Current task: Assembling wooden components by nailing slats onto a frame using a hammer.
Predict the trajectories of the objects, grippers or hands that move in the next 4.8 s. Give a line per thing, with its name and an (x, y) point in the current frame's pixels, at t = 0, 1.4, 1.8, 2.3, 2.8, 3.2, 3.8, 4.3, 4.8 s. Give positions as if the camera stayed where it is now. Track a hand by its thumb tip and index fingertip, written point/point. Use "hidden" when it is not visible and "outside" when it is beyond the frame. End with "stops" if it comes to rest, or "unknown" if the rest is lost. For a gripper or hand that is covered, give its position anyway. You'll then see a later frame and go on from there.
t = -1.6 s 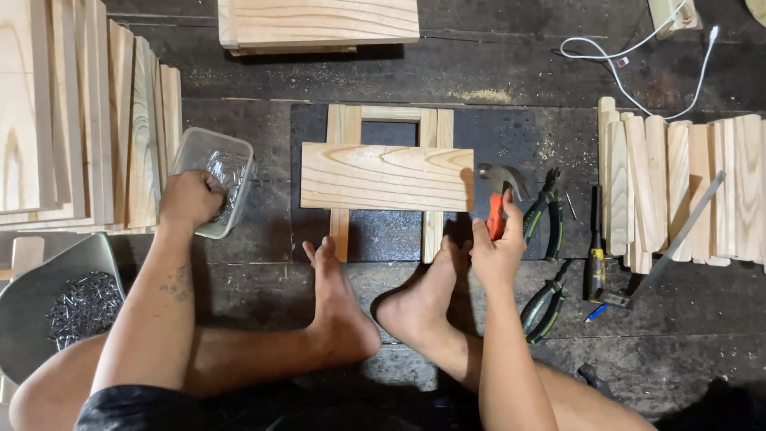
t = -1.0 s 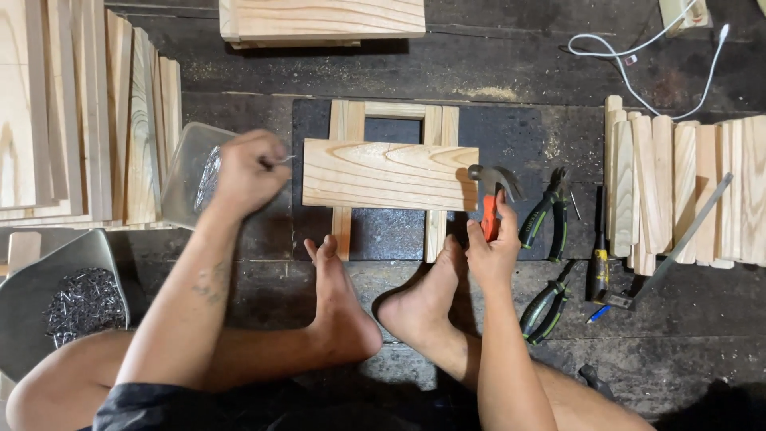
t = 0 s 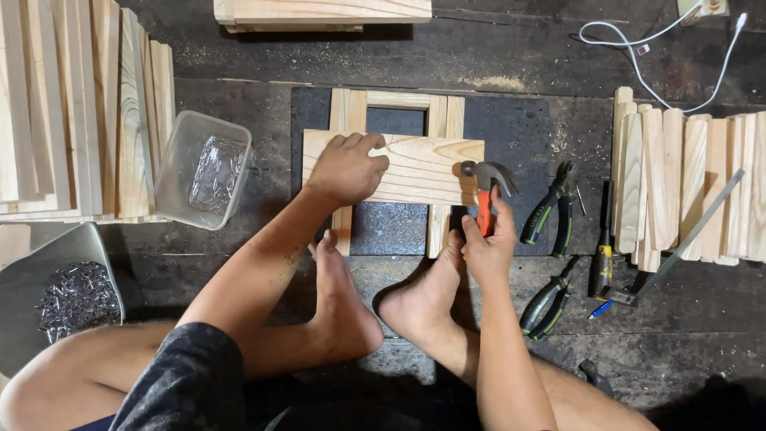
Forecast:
claw hammer with orange handle: (485, 200) (494, 199) (491, 199) (490, 198) (467, 198) (461, 196) (472, 191) (462, 185) (454, 185)
small steel nail: hidden (420, 158) (433, 167) (433, 168) (432, 166) hidden hidden hidden hidden
left hand: (379, 168)/(381, 165) (425, 163)/(437, 157) (432, 172)/(438, 169) (431, 173)/(435, 169) (424, 176)/(430, 154) (423, 176)/(432, 156) (424, 172)/(432, 151) (418, 132)/(410, 128) (420, 133)/(412, 133)
right hand: (471, 219)/(494, 191) (478, 217)/(504, 189) (473, 220)/(497, 191) (478, 217)/(504, 188) (455, 220)/(469, 183) (451, 219)/(457, 186) (464, 214)/(473, 182) (455, 211)/(461, 178) (453, 222)/(449, 184)

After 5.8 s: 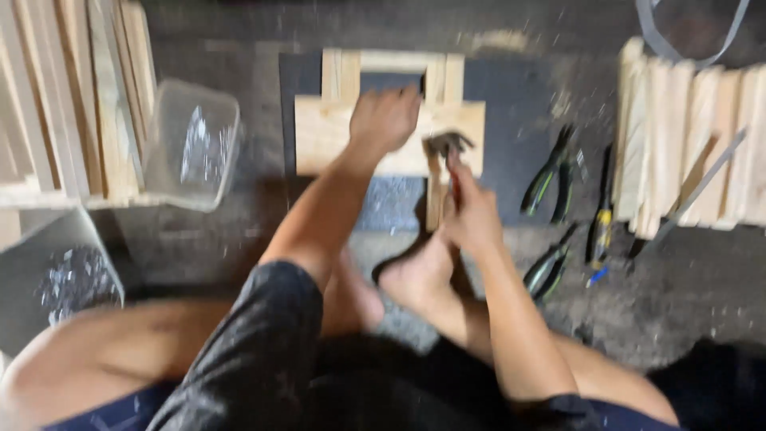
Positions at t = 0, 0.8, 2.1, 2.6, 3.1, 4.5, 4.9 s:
claw hammer with orange handle: (452, 165) (472, 176) (515, 196) stops
narrow rounded wooden slat: hidden hidden (656, 119) (391, 179) (390, 187) (383, 188) (379, 181)
left hand: (416, 102)/(406, 101) (408, 102)/(402, 100) (286, 143)/(271, 124) (327, 181)/(314, 159) (325, 190)/(317, 170) (310, 187)/(303, 169) (231, 162)/(227, 145)
right hand: (451, 198)/(448, 161) (462, 206)/(465, 177) (509, 180)/(520, 167) (439, 177)/(457, 167) (442, 189)/(464, 168) (465, 188)/(491, 163) (463, 197)/(486, 186)

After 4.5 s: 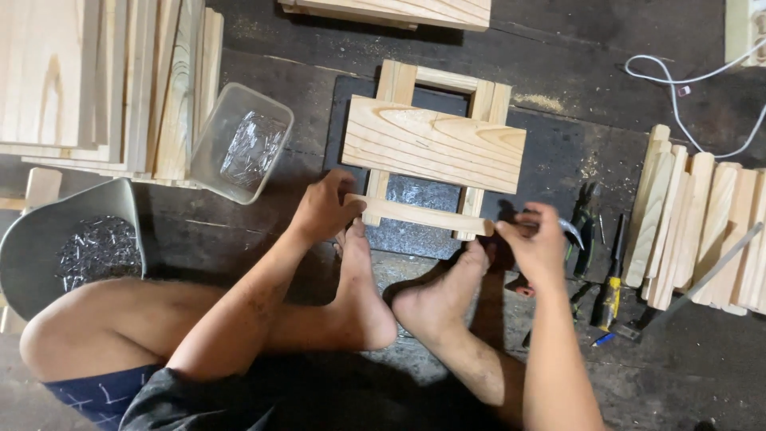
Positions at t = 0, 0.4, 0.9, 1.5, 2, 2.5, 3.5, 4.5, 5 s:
claw hammer with orange handle: (553, 230) (553, 230) (553, 230) (553, 230) (553, 230) (553, 230) (578, 256) (502, 260) (499, 251)
left hand: (357, 203)/(352, 185) (292, 168)/(292, 152) (361, 205)/(360, 189) (366, 203)/(365, 187) (132, 267)/(136, 260) (114, 274)/(107, 265) (458, 216)/(472, 212) (460, 225)/(468, 205) (461, 226)/(468, 206)
right hand: (498, 227)/(525, 209) (495, 236)/(518, 230) (481, 221)/(490, 205) (484, 222)/(491, 209) (554, 234)/(572, 230) (550, 243)/(575, 246) (572, 241)/(582, 240) (488, 279)/(522, 247) (485, 265)/(500, 247)

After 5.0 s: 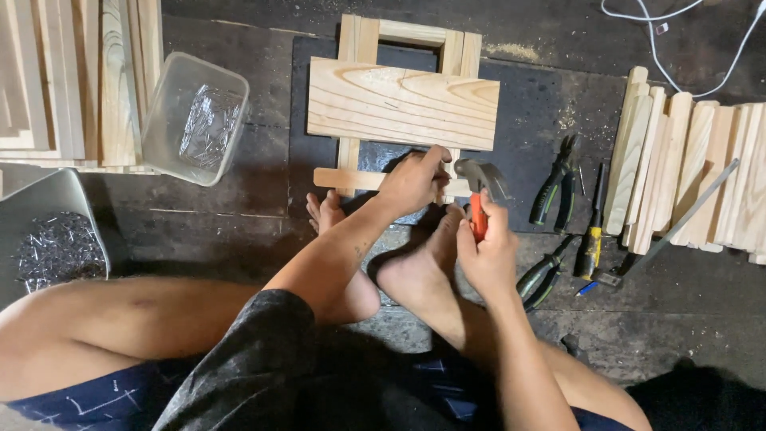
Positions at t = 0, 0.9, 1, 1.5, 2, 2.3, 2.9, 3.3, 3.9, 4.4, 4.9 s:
claw hammer with orange handle: (479, 206) (487, 207) (499, 223) (497, 219) (491, 217) (470, 211) (479, 208) (479, 212) (473, 218) stops
narrow rounded wooden slat: (385, 182) (386, 181) (384, 181) (386, 175) (385, 178) (385, 182) (403, 176) stops
small steel nail: hidden hidden hidden hidden hidden hidden hidden hidden hidden (240, 184) (354, 163)
left hand: (440, 184)/(446, 161) (429, 176)/(435, 162) (429, 177)/(435, 160) (431, 171)/(437, 158) (435, 186)/(444, 162) (429, 185)/(442, 163) (198, 202)/(188, 178) (91, 237)/(97, 237) (62, 254)/(64, 246) (235, 194)/(228, 198) (352, 159)/(357, 159)
right hand: (465, 222)/(480, 201) (467, 221)/(487, 210) (469, 231)/(497, 221) (471, 230)/(497, 216) (472, 231)/(497, 216) (456, 233)/(463, 211) (469, 231)/(481, 204) (471, 232)/(484, 212) (465, 238)/(477, 213) (461, 232)/(477, 209) (464, 231)/(487, 208)

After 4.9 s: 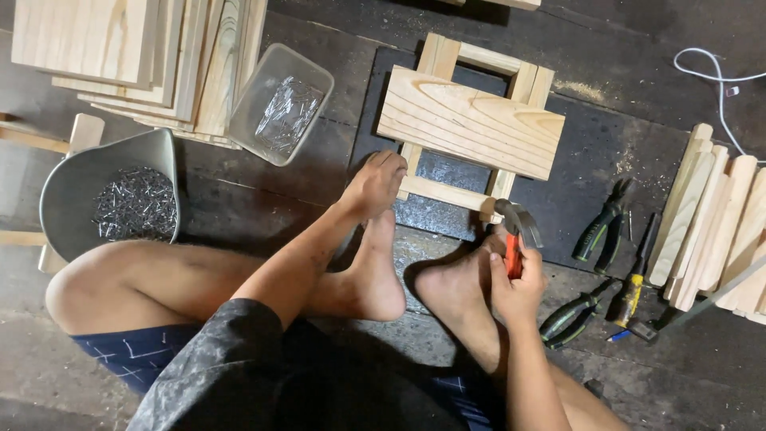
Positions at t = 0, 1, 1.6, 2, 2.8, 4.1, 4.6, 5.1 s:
claw hammer with orange handle: (512, 245) (429, 208) (455, 210) (428, 200) (444, 201) (430, 213) (460, 211) (472, 213)
left hand: (403, 169)/(407, 170) (407, 180)/(410, 174) (396, 181)/(399, 163) (397, 182)/(401, 166) (396, 180)/(401, 169) (396, 185)/(402, 172) (279, 196)/(281, 190) (179, 214)/(181, 215)
right hand: (497, 256)/(523, 236) (419, 223)/(425, 202) (437, 227)/(460, 194) (416, 219)/(432, 185) (427, 217)/(442, 203) (423, 231)/(426, 207) (447, 227)/(455, 201) (453, 227)/(479, 199)

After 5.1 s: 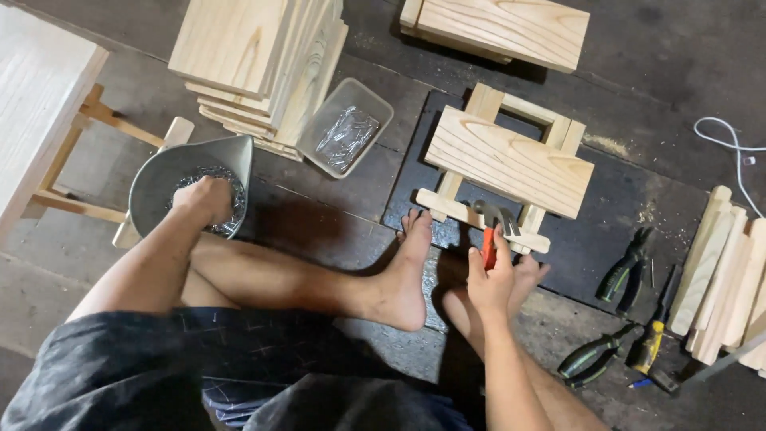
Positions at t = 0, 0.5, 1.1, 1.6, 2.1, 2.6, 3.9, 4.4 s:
claw hammer with orange handle: (490, 239) (496, 238) (506, 243) (501, 239) (500, 241) (477, 237) (487, 223) (471, 224)
small steel nail: hidden hidden (447, 200) (446, 201) (444, 203) (443, 204) (435, 191) hidden
left hand: (221, 208)/(221, 210) (205, 204)/(216, 202) (444, 201)/(442, 198) (452, 194)/(443, 199) (449, 203)/(443, 203) (450, 207)/(440, 206) (298, 190)/(293, 184) (222, 206)/(220, 197)
right hand: (471, 251)/(497, 228) (478, 250)/(500, 229) (480, 251)/(514, 233) (475, 250)/(511, 230) (477, 249)/(508, 230) (458, 251)/(481, 226) (469, 235)/(486, 216) (467, 242)/(468, 216)

